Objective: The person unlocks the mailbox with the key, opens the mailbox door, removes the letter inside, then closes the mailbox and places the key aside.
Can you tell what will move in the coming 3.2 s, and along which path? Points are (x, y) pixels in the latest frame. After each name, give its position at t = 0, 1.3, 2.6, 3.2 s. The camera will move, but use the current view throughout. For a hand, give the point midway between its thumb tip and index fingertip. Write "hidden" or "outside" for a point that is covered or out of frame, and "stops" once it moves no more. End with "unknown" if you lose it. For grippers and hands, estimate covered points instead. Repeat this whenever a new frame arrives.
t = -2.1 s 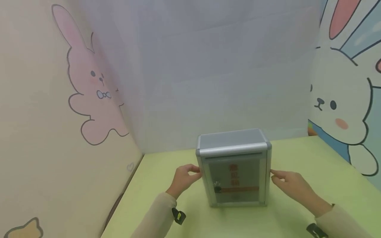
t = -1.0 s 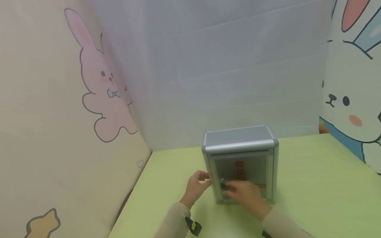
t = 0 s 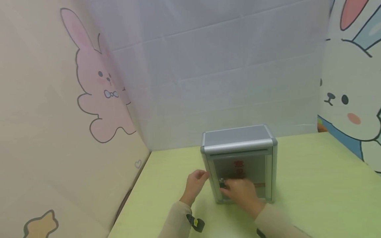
small key with black head: (223, 184) (223, 185) (227, 195) (230, 198)
right hand: (224, 190) (226, 193) (232, 202) (236, 206)

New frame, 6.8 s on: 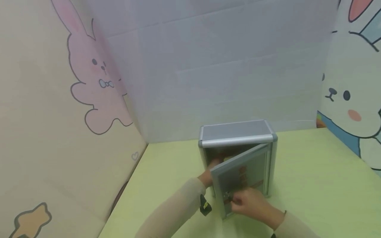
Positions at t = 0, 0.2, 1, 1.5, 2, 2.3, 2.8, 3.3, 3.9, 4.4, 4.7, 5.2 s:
stack of yellow, pink and green envelopes: (227, 157) (226, 159) (220, 161) (222, 159) (220, 160) (216, 164) (210, 178) (203, 184) (201, 188) (196, 191) (192, 194) hidden
left hand: (231, 162) (230, 166) (221, 167) (216, 164) (214, 163) (212, 162) (208, 164) (192, 165) (188, 167) (180, 170) (173, 173) unknown

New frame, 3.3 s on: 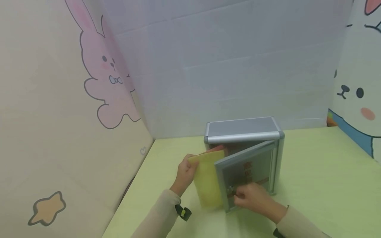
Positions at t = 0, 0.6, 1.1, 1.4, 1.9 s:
stack of yellow, pink and green envelopes: (208, 179) (206, 183) (202, 186) (197, 189) hidden
left hand: (198, 161) (193, 163) (186, 165) (179, 169) unknown

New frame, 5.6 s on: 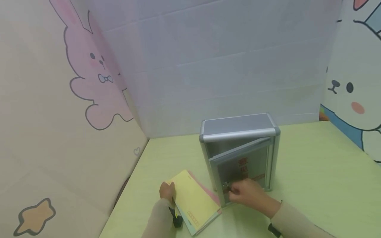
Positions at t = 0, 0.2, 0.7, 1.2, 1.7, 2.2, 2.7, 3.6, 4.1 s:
small key with black head: (229, 188) (229, 188) (228, 188) (228, 187) (228, 187) (227, 186) (227, 185) (224, 178) (224, 177)
stack of yellow, pink and green envelopes: (193, 201) (193, 201) (200, 206) stops
left hand: (167, 194) (172, 187) (170, 190) (168, 188) (175, 168) (191, 160) (198, 162) (207, 163) (208, 164)
right hand: (235, 196) (235, 196) (235, 195) (234, 195) (235, 194) (234, 194) (233, 192) (228, 186) (228, 184)

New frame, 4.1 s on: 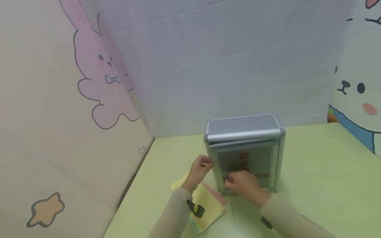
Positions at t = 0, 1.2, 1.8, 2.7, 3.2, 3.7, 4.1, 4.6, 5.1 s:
right hand: (231, 184) (229, 182) (229, 181) (223, 179) (224, 177) (225, 176) (225, 177) stops

